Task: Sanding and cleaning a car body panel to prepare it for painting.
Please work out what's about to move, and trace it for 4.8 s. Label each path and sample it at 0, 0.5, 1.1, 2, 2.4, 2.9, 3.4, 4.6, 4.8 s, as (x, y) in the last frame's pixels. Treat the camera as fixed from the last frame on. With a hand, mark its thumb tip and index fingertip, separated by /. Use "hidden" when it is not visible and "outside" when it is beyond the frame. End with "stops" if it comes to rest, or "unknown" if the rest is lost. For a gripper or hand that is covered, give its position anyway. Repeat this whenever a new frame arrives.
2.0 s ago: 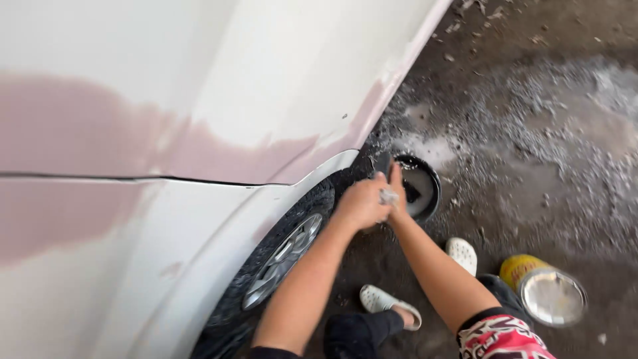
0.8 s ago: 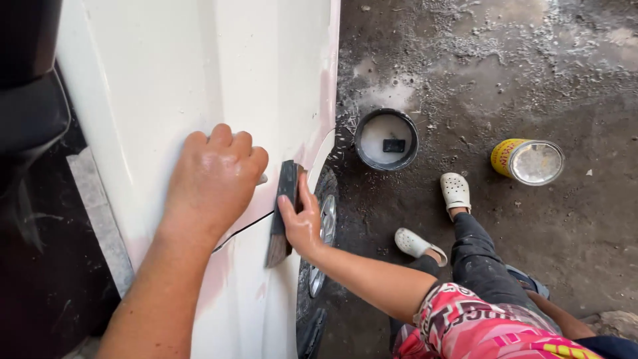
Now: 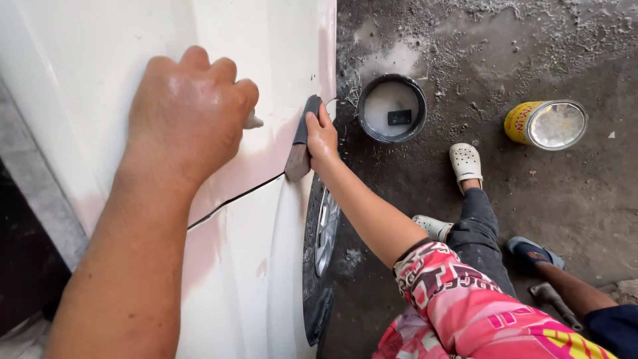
long sanding block wrapped in dark sandpaper: (304, 139) (297, 182) (300, 163) (304, 149) (312, 133) (311, 156) (310, 173) (306, 156) (317, 131)
small wet grey rag: (252, 122) (254, 138) (255, 133) (256, 132) (256, 127) (258, 131) (258, 126) (257, 126) (259, 133)
left hand: (229, 117)/(233, 116) (239, 130)/(239, 123) (235, 125)/(236, 121) (232, 123)/(230, 126) (231, 121)/(233, 122) (229, 114)/(233, 120) (228, 119)/(231, 123) (231, 126)/(232, 120) (231, 120)/(229, 129)
right hand: (308, 123)/(314, 111) (302, 151)/(314, 134) (307, 141)/(315, 125) (308, 131)/(318, 116) (312, 124)/(321, 110) (314, 139)/(324, 121) (310, 159)/(324, 140) (309, 139)/(321, 119) (321, 110)/(327, 101)

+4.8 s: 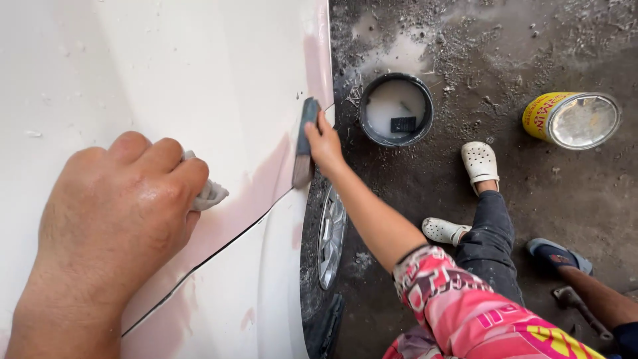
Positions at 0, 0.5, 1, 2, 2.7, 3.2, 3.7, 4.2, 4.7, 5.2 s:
long sanding block wrapped in dark sandpaper: (305, 143) (290, 177) (295, 171) (294, 164) (308, 132) (290, 177) (302, 168) (314, 130) (384, 128) outside
small wet grey rag: (207, 192) (204, 187) (206, 192) (204, 190) (207, 186) (203, 213) (206, 209) (205, 210) (202, 200) (200, 156)
left hand: (171, 182)/(167, 196) (172, 200)/(171, 191) (168, 192)/(162, 200) (173, 192)/(164, 197) (172, 197)/(170, 191) (173, 207)/(169, 214) (168, 211)/(161, 214) (170, 213)/(167, 216) (169, 201)/(174, 202) (198, 175)/(176, 159)
right hand: (307, 121)/(315, 108) (293, 161)/(308, 135) (294, 146)/(310, 120) (295, 147)/(310, 125) (306, 116)/(318, 96) (295, 156)/(311, 129) (299, 153)/(314, 128) (312, 113)/(321, 95) (385, 100)/(385, 86) outside

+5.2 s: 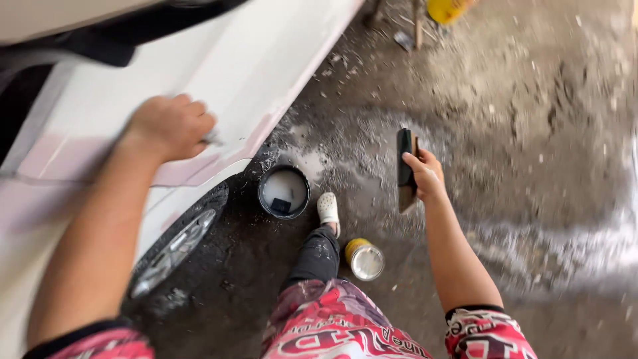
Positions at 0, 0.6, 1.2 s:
long sanding block wrapped in dark sandpaper: (407, 170) (304, 130) (299, 108)
left hand: (201, 144)/(200, 130) (286, 108)/(291, 112) (275, 108)/(267, 125)
right hand: (404, 155)/(405, 152) (299, 120)/(287, 108) (269, 94)/(271, 116)

